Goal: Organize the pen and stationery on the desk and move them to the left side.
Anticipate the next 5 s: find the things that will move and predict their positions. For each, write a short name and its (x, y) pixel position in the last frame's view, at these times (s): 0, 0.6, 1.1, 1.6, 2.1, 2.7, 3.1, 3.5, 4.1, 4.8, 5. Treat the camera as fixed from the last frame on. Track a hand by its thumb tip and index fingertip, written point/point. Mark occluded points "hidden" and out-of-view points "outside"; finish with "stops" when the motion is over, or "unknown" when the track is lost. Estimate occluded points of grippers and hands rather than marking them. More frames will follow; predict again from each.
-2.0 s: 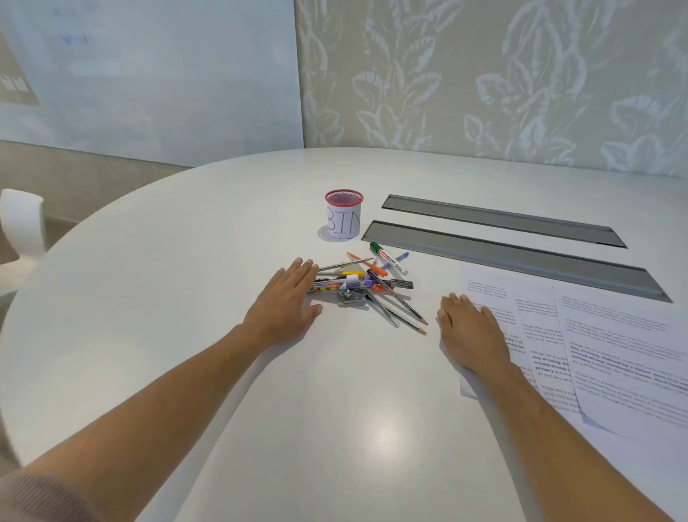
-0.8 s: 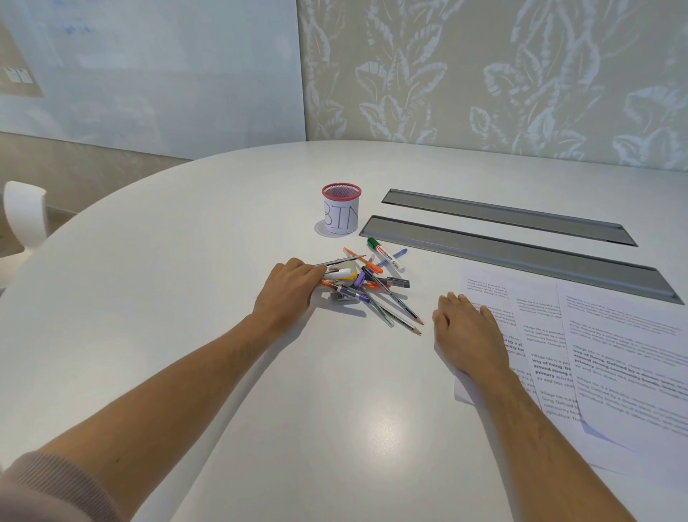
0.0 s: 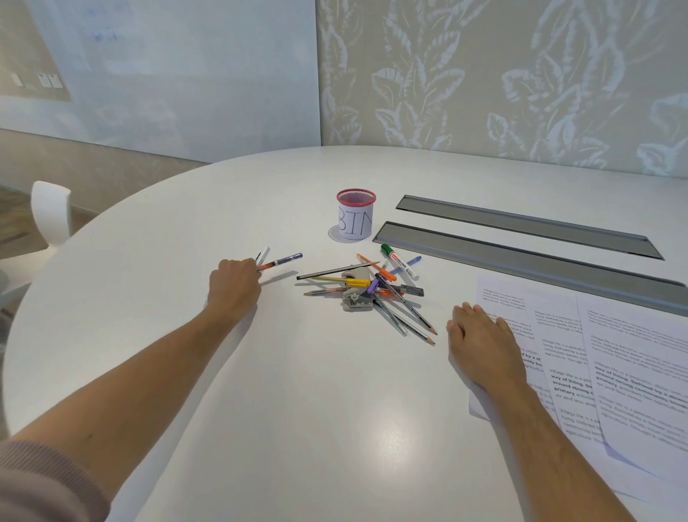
white marker with green cap: (262, 256) (253, 266) (251, 275) (248, 286) stops
purple patterned pen: (278, 262) (261, 264) (264, 270) (268, 278) stops
yellow pen: (346, 282) (346, 282) (346, 282) (352, 281) (344, 260) (284, 271) (302, 276) stops
dark striped pencil: (337, 270) (337, 270) (337, 270) (349, 268) (335, 261) (286, 273) (288, 278) stops
gray and black pencil: (411, 309) (411, 309) (411, 309) (411, 309) (411, 309) (411, 309) (411, 309) (411, 309) (413, 310) (424, 303) (426, 291)
left hand: (250, 272)/(247, 276) (246, 280)/(242, 289) (290, 271)/(282, 256) (323, 282)/(324, 280) (306, 270)/(310, 269) (266, 287)/(264, 291) (304, 276)/(298, 269) (379, 292)/(383, 269) (395, 297)/(402, 276) (392, 285)/(397, 284) (395, 274)/(399, 272)
right hand: (457, 322)/(456, 314) (457, 323)/(456, 314) (457, 322)/(457, 310) (456, 322)/(457, 307) (457, 322)/(457, 314) (457, 322)/(457, 315) (457, 322)/(457, 310) (456, 322)/(456, 311) (457, 322)/(455, 317) (465, 326)/(457, 328) (465, 326)/(456, 325)

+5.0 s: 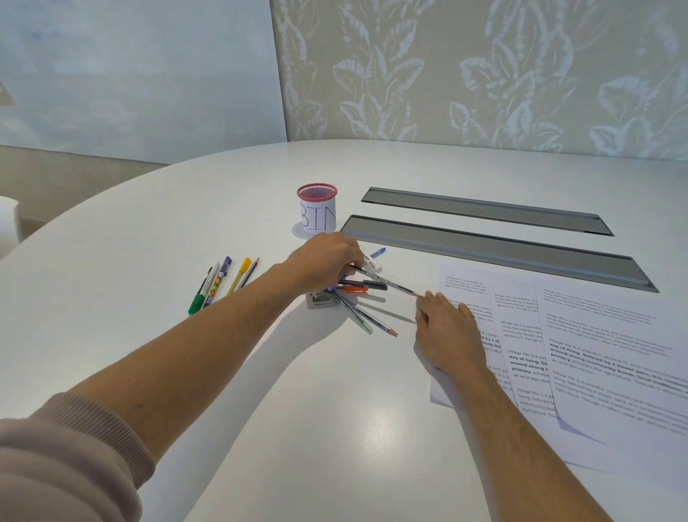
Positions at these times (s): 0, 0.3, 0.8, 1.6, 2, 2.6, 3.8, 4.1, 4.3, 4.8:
gray and black pencil: (386, 282) (353, 232) (250, 242) (259, 266) (261, 275) stops
clear pen with purple cap: (335, 278) (335, 278) (335, 278) (335, 278) (335, 278) (343, 265) (347, 256) (304, 239) (267, 244) (242, 264)
clear green pen: (356, 315) (356, 315) (356, 315) (356, 315) (356, 315) (355, 316) hidden hidden hidden (236, 305)
left hand: (355, 267)/(360, 265) (312, 237)/(317, 232) (227, 261)/(227, 266) (236, 280)/(236, 279) (321, 291)/(328, 266) (342, 298)/(349, 285) (334, 279)/(341, 271) (283, 260)/(292, 254) (248, 265)/(257, 261) (223, 298)/(237, 292)

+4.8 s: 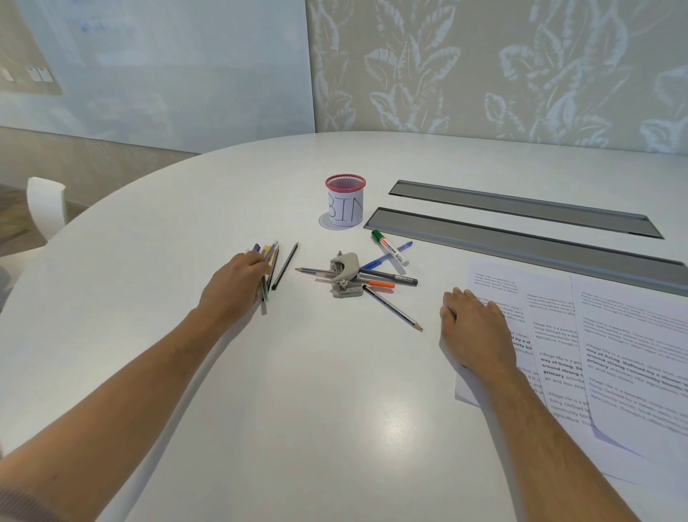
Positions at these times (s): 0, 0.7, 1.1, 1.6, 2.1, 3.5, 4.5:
clear green pen: (263, 291) (257, 275) stops
black and silver pencil: (392, 307) (392, 307) (403, 317) (422, 245) hidden (409, 214) (300, 256)
white marker with green cap and red label: (388, 246) (388, 246) (388, 246) hidden hidden (405, 205) (289, 247)
blue pen: (386, 256) (386, 256) (386, 256) (398, 249) (408, 244) (406, 215) hidden
left hand: (251, 284)/(264, 279) (339, 279)/(348, 271) (391, 302)/(396, 300) (404, 250)/(407, 248) (400, 243)/(399, 239) (372, 224)/(377, 220) (275, 272)/(278, 264)

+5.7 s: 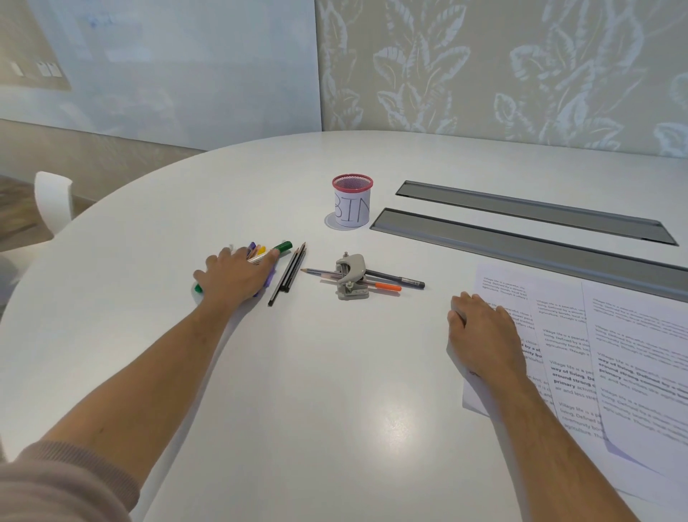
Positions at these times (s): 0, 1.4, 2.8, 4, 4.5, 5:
white marker with green cap and red label: (273, 253) (257, 261) stops
clear pen with orange cap: (378, 285) (378, 285) (447, 281) hidden (302, 279) (302, 279)
black pen: (394, 279) (394, 279) (448, 282) hidden (277, 272) (277, 272)
dark pencil: (321, 272) (321, 272) (321, 272) (321, 272) (390, 263) (403, 222)
left hand: (274, 254)/(249, 260) (395, 292)/(390, 274) (434, 280)/(446, 274) (336, 241)/(327, 231) (376, 266)/(369, 262) (389, 227)/(382, 234)
right hand: (460, 313)/(457, 324) (462, 313)/(456, 324) (458, 310)/(453, 306) (460, 313)/(455, 322) stops

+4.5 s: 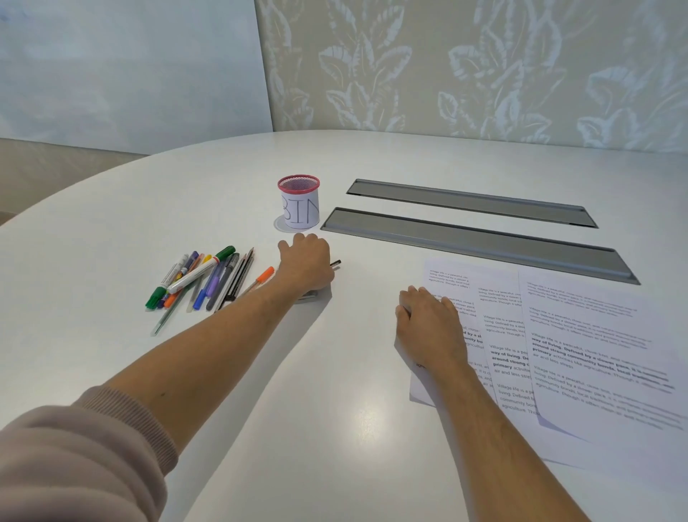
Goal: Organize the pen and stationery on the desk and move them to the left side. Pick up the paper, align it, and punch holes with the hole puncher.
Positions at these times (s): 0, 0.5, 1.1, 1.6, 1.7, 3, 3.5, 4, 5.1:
dark pencil: (334, 264) (341, 222) (268, 265) (265, 292) stops
gray hole puncher: (308, 296) (308, 296) (308, 296) (308, 296) (308, 296) (332, 291) (332, 298) hidden (353, 303)
stack of printed paper sheets: (542, 350) (542, 350) (542, 350) (542, 350) (542, 350) (542, 350) (542, 350) (542, 350) (587, 386)
left hand: (326, 266)/(318, 263) (333, 227)/(328, 235) (265, 272)/(257, 272) (272, 263)/(262, 244) (282, 263)/(287, 239) (345, 286)/(339, 279) (353, 282)/(341, 281) (380, 270)/(366, 257) (472, 351)/(431, 289)
right hand: (409, 306)/(404, 316) (408, 306)/(404, 317) (408, 307)/(404, 318) (409, 308)/(406, 315) (409, 307)/(406, 314) (415, 326)/(400, 324) (457, 317)/(466, 298) (567, 351)/(578, 334) (569, 377)/(582, 367)

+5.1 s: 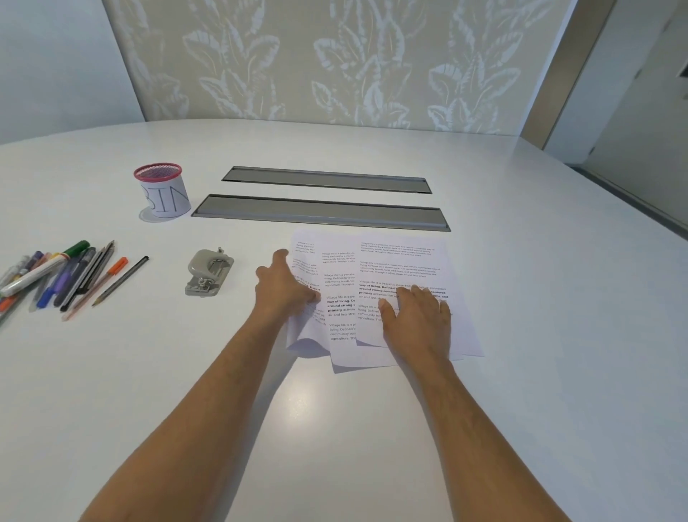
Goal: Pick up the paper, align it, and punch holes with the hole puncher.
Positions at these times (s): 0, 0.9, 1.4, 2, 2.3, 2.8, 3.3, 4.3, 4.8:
stack of printed paper sheets: (376, 298) (360, 301) (351, 282) (367, 180) (357, 206) (368, 181) (373, 198) (372, 202) (355, 170)
left hand: (318, 296)/(285, 253) (327, 296)/(311, 266) (329, 283)/(306, 243) (320, 209)/(296, 179) (323, 200)/(292, 171) (321, 181)/(301, 168) (325, 193)/(311, 178) (328, 234)/(321, 216) (336, 223)/(321, 205)
right hand: (387, 300)/(401, 293) (366, 305)/(373, 287) (399, 281)/(422, 263) (411, 196)/(417, 179) (398, 215)/(415, 189) (406, 215)/(426, 183) (409, 236)/(413, 205) (399, 267)/(410, 239) (398, 258)/(402, 238)

